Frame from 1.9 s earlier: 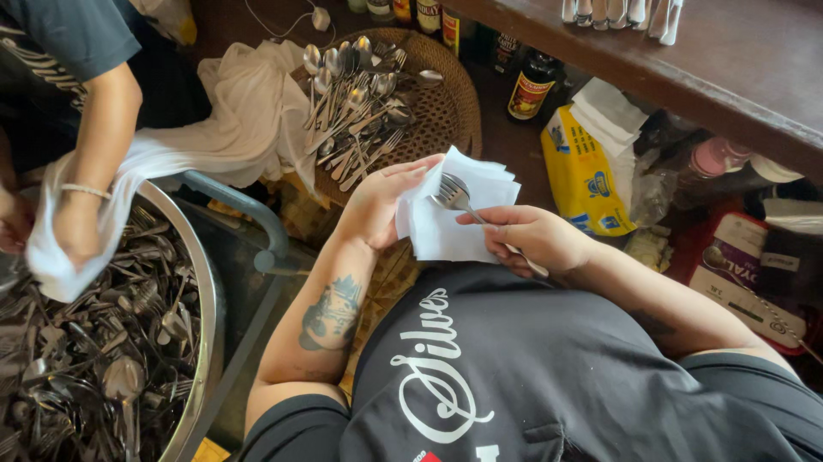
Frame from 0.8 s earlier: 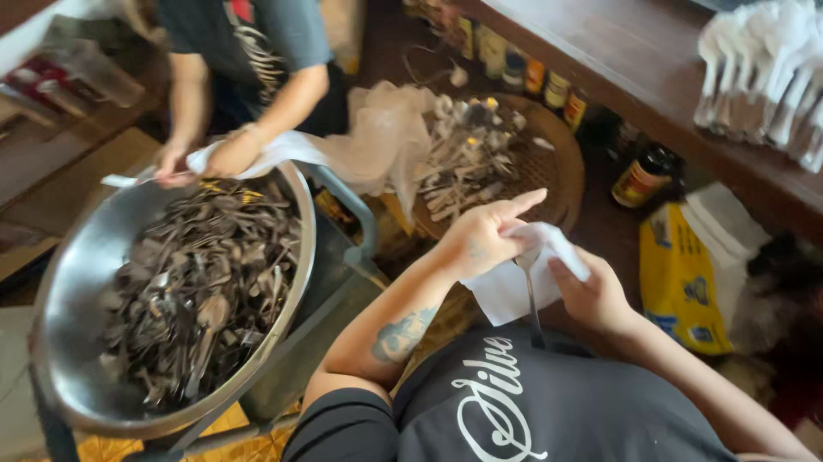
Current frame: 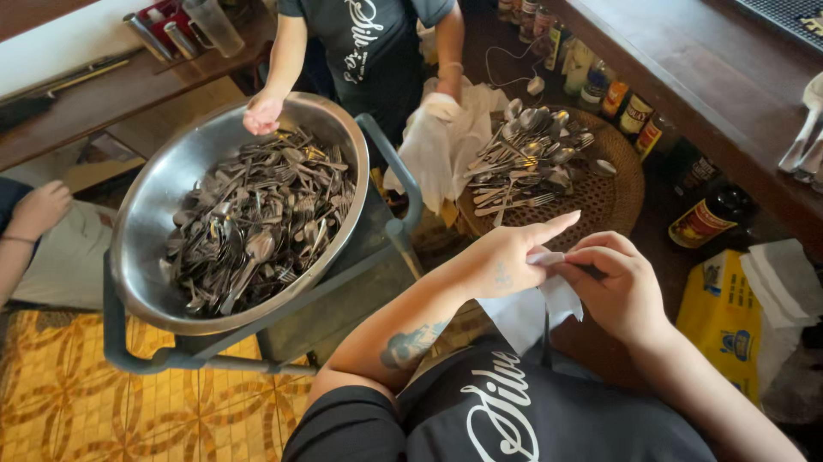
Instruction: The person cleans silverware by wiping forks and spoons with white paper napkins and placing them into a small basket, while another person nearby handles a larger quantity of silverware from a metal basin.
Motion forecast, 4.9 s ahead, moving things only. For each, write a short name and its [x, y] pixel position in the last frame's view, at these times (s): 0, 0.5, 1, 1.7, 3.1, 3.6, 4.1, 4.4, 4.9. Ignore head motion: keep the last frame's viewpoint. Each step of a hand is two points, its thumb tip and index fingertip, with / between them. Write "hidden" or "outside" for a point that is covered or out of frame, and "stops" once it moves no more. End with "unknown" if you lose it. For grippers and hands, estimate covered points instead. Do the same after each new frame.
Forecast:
metal fork and spoon pair: [547, 327] [545, 330] [530, 330] [523, 336] [504, 323] [518, 287] [517, 282] [513, 275] [512, 281]
white paper napkin: [534, 303] [528, 305] [526, 302] [512, 304] [487, 288] [488, 261] [487, 260] [482, 257] [485, 264]
left hand: [549, 275]/[575, 209] [522, 271]/[542, 270] [531, 296]/[535, 283] [508, 285]/[513, 280] [483, 271]/[489, 269] [486, 246]/[492, 240] [481, 252]/[480, 219] [483, 252]/[491, 235] [489, 265]/[490, 255]
right hand: [561, 270]/[570, 259] [559, 278]/[562, 274] [537, 277]/[544, 264] [522, 291]/[515, 281] [508, 331]/[502, 291] [526, 297]/[524, 317] [528, 282]/[528, 300] [525, 280]/[524, 296] [527, 287]/[535, 310]

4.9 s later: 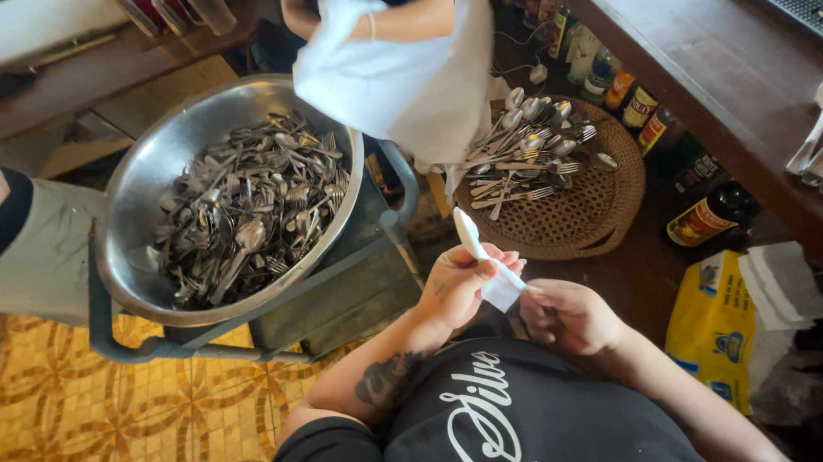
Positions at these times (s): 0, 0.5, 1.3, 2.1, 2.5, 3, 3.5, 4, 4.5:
metal fork and spoon pair: [517, 282] [520, 272] [536, 255] [542, 253] [558, 250] [577, 247] [591, 244] [607, 231] [621, 228]
white paper napkin: [489, 263] [489, 251] [499, 217] [506, 210] [524, 203] [544, 201] [561, 200] [587, 178] [607, 181]
left hand: [493, 265]/[494, 254] [501, 259]/[504, 250] [523, 236]/[529, 237] [529, 240]/[533, 240] [548, 238]/[552, 238] [569, 235]/[575, 235] [582, 239]/[588, 241] [607, 222]/[613, 226] [621, 238]/[635, 237]
right hand: [533, 289]/[540, 313] [533, 283]/[536, 307] [549, 279]/[547, 289] [566, 265]/[561, 283] [575, 270]/[569, 277] [582, 278]/[577, 294] [598, 276]/[591, 288] [608, 261]/[596, 261] [628, 254]/[627, 252]

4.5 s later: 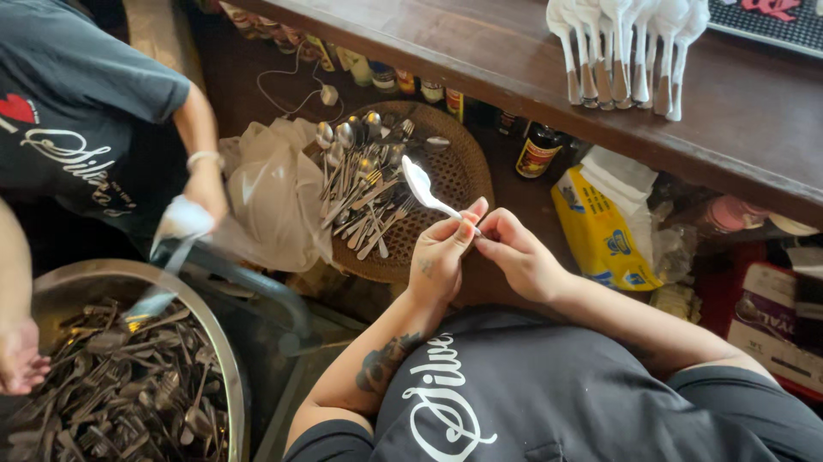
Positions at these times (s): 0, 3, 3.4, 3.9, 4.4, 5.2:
left hand: [466, 226]/[476, 217] [427, 341]/[433, 333] [394, 335]/[405, 333] [407, 350]/[408, 336] [394, 339]/[391, 341] [380, 353]/[373, 350]
right hand: [479, 238]/[477, 237] [678, 88]/[680, 73] [617, 180]/[610, 175] [608, 149]/[607, 140] [606, 150]/[610, 142] [606, 152]/[608, 148]

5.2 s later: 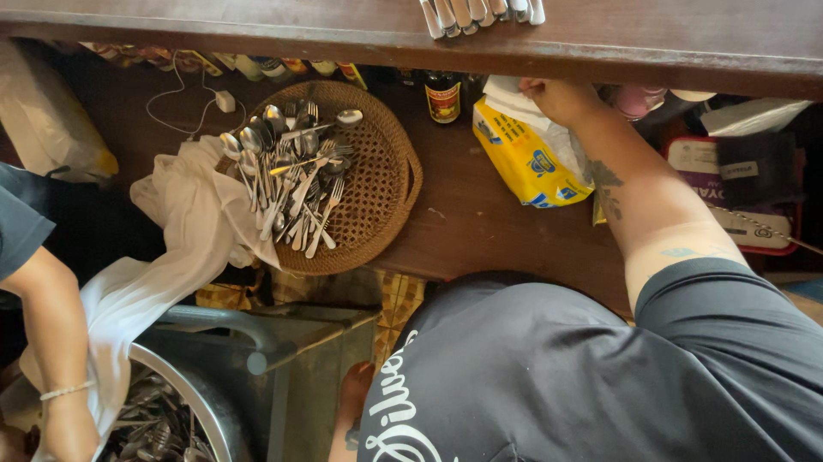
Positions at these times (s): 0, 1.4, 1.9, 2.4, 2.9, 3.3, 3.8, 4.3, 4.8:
small stack of white paper napkins: hidden [440, 224] [490, 217] [518, 224] [506, 236] [509, 235] [502, 233] [423, 189] [461, 200]
left hand: [375, 356]/[370, 354] [446, 248]/[442, 220] [486, 241]/[469, 195] [498, 232]/[492, 200] [485, 224]/[482, 193] [490, 229]/[506, 212] [484, 219]/[501, 211] [398, 181]/[411, 175] [426, 196]/[449, 182]
right hand: [524, 89]/[524, 84] [454, 239]/[438, 223] [480, 221]/[485, 204] [512, 228]/[514, 211] [515, 225]/[514, 213] [513, 224]/[513, 216] [516, 221]/[514, 215] [498, 202]/[496, 191] [466, 210]/[462, 200]

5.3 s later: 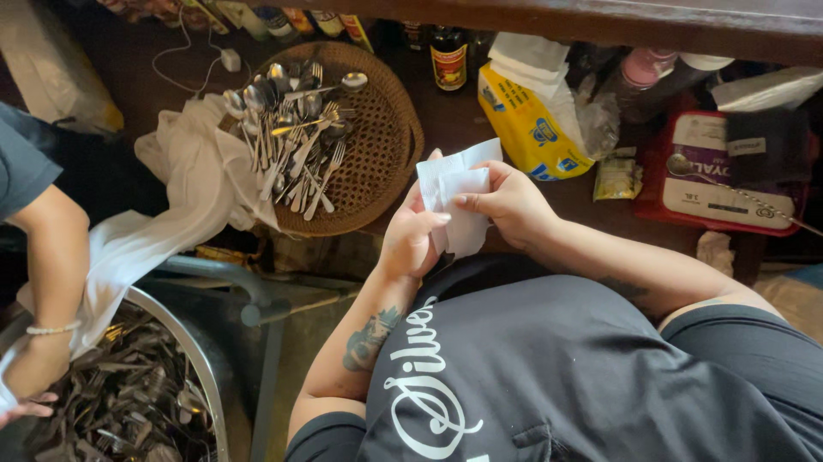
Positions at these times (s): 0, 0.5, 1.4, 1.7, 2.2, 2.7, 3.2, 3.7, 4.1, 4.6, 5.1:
small stack of white paper napkins: [457, 196] [451, 198] [420, 206] [384, 224] [388, 240] [385, 252] [383, 256] [379, 256] [380, 255] [385, 202] [399, 197]
single white paper napkin: hidden hidden hidden hidden hidden hidden hidden hidden [525, 65] [467, 242] [442, 236]
left hand: [437, 208]/[445, 162] [443, 211]/[434, 162] [391, 205]/[376, 168] [354, 228]/[340, 194] [358, 243]/[345, 214] [357, 254]/[344, 223] [354, 257]/[340, 228] [355, 259]/[344, 229] [355, 260]/[343, 232] [371, 204]/[358, 166] [388, 206]/[369, 166]
right hand: [457, 198]/[460, 182] [451, 201]/[456, 185] [507, 116]/[508, 116] [534, 53]/[543, 39] [529, 63]/[546, 38] [530, 66]/[558, 36] [531, 70]/[556, 38] [534, 69]/[564, 35] [537, 78]/[543, 75] [448, 222]/[430, 204] [413, 214]/[423, 193]

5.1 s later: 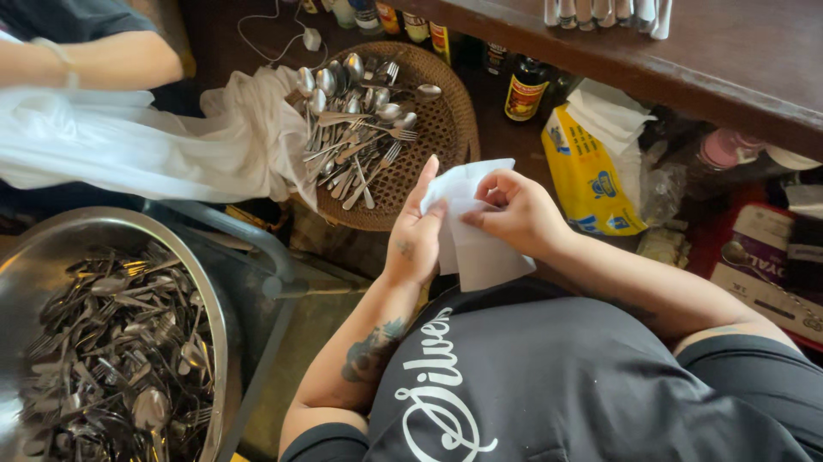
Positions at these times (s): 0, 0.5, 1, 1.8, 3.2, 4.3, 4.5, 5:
small stack of white paper napkins: [457, 199] [428, 241] [347, 307] [343, 291] [415, 238] [419, 217] [424, 229] [434, 240]
single white paper napkin: [489, 246] [442, 249] [360, 310] [360, 294] [428, 245] [442, 233] [445, 248] [447, 248]
metal fork and spoon pair: hidden hidden [393, 138] [405, 133] [524, 218] [463, 240] [463, 239] [450, 260]
left hand: [444, 204]/[436, 162] [394, 240]/[380, 207] [314, 314]/[297, 293] [320, 297]/[308, 276] [383, 236]/[383, 210] [356, 199]/[394, 184] [368, 198]/[404, 185] [420, 215]/[427, 195]
right hand: [466, 218]/[480, 200] [451, 224]/[455, 212] [399, 151]/[409, 125] [425, 130]/[435, 122] [536, 163]/[538, 148] [477, 254]/[445, 246] [480, 257]/[447, 247] [463, 276]/[445, 274]

